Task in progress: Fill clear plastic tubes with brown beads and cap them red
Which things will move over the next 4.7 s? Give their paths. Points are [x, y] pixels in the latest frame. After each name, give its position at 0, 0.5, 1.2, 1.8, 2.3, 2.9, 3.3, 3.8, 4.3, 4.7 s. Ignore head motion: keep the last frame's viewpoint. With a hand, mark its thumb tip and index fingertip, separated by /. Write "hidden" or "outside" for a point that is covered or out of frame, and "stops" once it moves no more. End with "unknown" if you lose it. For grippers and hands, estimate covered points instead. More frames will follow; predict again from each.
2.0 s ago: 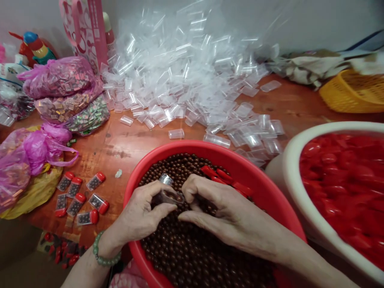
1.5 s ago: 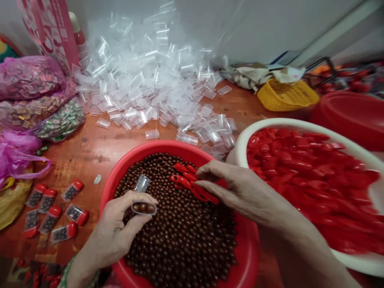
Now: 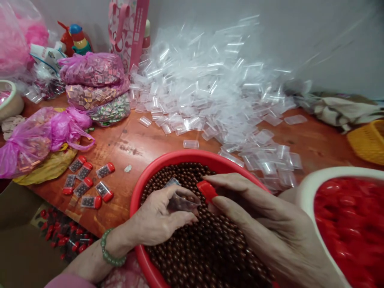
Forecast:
clear plastic tube: [182, 202] [180, 201] [184, 203] [177, 198] [175, 198] [178, 203] [170, 194] [175, 201] [177, 207] [171, 203]
red plastic cap: [207, 191] [193, 195] [200, 204] [181, 188] [181, 184] [181, 187] [179, 181] [179, 184] [182, 193] [174, 189]
left hand: [201, 222]/[198, 204] [195, 214]/[194, 206] [193, 217]/[196, 211] [200, 214]/[194, 202] [161, 165]/[189, 200] [168, 172]/[201, 209] [172, 170]/[184, 195] [173, 174]/[190, 204] [167, 171]/[201, 211] [170, 171]/[191, 202]
right hand: [213, 198]/[203, 182] [209, 206]/[187, 199] [218, 210]/[191, 203] [188, 194]/[180, 188] [171, 217]/[179, 182] [176, 204]/[178, 184] [192, 194]/[194, 175] [163, 217]/[177, 170] [171, 208]/[173, 183] [166, 206]/[167, 176]

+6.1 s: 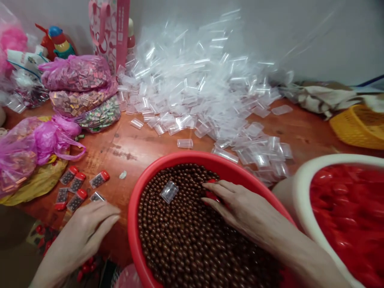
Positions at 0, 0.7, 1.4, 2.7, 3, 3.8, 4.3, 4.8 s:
clear plastic tube: [169, 191] hidden hidden [195, 214] [191, 212] [167, 196] [175, 204] [188, 216]
red plastic cap: hidden hidden hidden hidden [223, 189] [203, 203] [193, 207] [201, 200]
left hand: [116, 221]/[120, 222] [169, 204]/[176, 198] [177, 208]/[172, 215] [205, 228]/[207, 223] [207, 230]/[205, 219] [188, 204]/[181, 195] [198, 216]/[190, 204] [207, 232]/[203, 221]
right hand: [205, 196]/[201, 187] [214, 198]/[208, 194] unknown

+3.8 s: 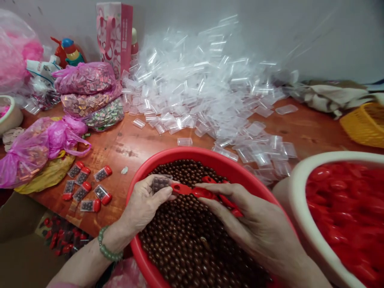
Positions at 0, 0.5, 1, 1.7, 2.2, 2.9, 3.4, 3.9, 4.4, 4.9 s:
clear plastic tube: [161, 185] [167, 190] [177, 199] [171, 196] [173, 206] [137, 178] [122, 167] stops
red plastic cap: [193, 191] [184, 194] [189, 184] [175, 184] [174, 189] [140, 169] [125, 160] stops
clear plastic tube: [184, 142] [184, 142] [184, 142] [184, 142] [184, 142] [184, 142] [182, 139] [174, 173] [175, 197] hidden
left hand: [178, 190]/[174, 184] [184, 198]/[181, 191] [189, 208]/[191, 204] [179, 198]/[180, 198] [167, 176]/[185, 202] [112, 179]/[119, 180] [160, 195]/[168, 191] [160, 198]/[163, 205] [171, 218]/[169, 216] [171, 207]/[182, 209]
right hand: [203, 197]/[197, 189] [195, 201]/[179, 191] [190, 187]/[185, 176] [164, 204]/[170, 177] [165, 204]/[161, 183] [198, 139]/[195, 138] [177, 137]/[179, 136] [166, 179]/[170, 172] [174, 209]/[178, 210] [173, 198]/[178, 210]

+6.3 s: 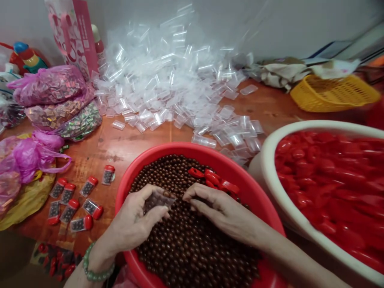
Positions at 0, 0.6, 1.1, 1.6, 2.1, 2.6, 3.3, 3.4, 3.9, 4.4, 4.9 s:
clear plastic tube: [158, 202] [156, 203] [159, 195] [165, 205] [160, 206] [156, 199] [165, 204] [166, 207] [167, 208] [169, 207] [164, 211]
red plastic cap: hidden hidden hidden [194, 203] [193, 208] [183, 205] [179, 187] [171, 187] [169, 191] [171, 191] [166, 194]
left hand: [168, 209]/[171, 204] [162, 208]/[167, 205] [161, 201]/[166, 194] [175, 213]/[181, 209] [184, 217]/[172, 203] [182, 207]/[172, 199] [185, 222]/[180, 206] [186, 221]/[181, 210] [183, 219]/[179, 225] [182, 218]/[175, 225] [184, 221]/[176, 222]
right hand: [187, 198]/[184, 205] [187, 220]/[177, 226] [194, 173]/[193, 175] [201, 190]/[194, 183] [205, 207]/[205, 199] [183, 212]/[176, 206] [178, 189]/[176, 173] [170, 191]/[168, 180] [170, 194]/[167, 186] [172, 194]/[172, 187] [164, 229]/[160, 190]

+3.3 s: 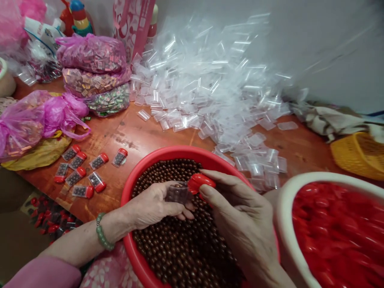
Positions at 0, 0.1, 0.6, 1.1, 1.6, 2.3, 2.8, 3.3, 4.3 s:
clear plastic tube: [179, 194] [179, 197] [179, 198] [182, 199] [179, 199] [173, 202] hidden hidden hidden
red plastic cap: [201, 183] [193, 181] [187, 184] [189, 185] [184, 186] [178, 185] [146, 213] hidden hidden
clear plastic tube: [226, 155] [226, 155] [226, 155] [226, 155] [226, 155] [226, 155] [226, 155] [225, 151] [237, 137]
left hand: [198, 215]/[193, 201] [198, 215]/[193, 205] [193, 213]/[187, 216] [191, 211]/[183, 215] [199, 213]/[185, 214] [177, 169]/[189, 207] [130, 209]/[139, 207] unknown
right hand: [200, 184]/[202, 170] [190, 184]/[191, 173] [187, 187]/[187, 179] [189, 188]/[192, 182] [169, 216]/[179, 180] [165, 202]/[172, 176] [164, 211]/[158, 195] [233, 154]/[230, 155] [236, 133]/[223, 134]

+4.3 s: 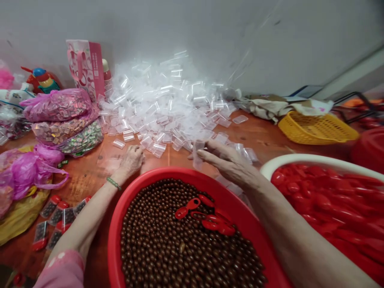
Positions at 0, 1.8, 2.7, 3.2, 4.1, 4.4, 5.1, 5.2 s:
clear plastic tube: [199, 154] hidden hidden [204, 243] [178, 247] stops
clear plastic tube: hidden hidden hidden [172, 238] [153, 212] stops
red plastic cap: [187, 208] [187, 208] [187, 208] [187, 208] [164, 197] [163, 199] [161, 206] [174, 213]
left hand: [141, 157]/[145, 155] [155, 210]/[163, 215] [161, 242]/[165, 246] [180, 258]/[183, 238] [166, 231]/[167, 210] [161, 226]/[170, 213] [166, 227]/[174, 218] [162, 223]/[170, 214]
right hand: [195, 153]/[188, 152] [210, 240]/[202, 246] [202, 259]/[193, 254] [191, 249]/[184, 238] [176, 211]/[166, 212] [166, 204]/[160, 206] [185, 222]/[162, 214] [192, 223]/[171, 217]

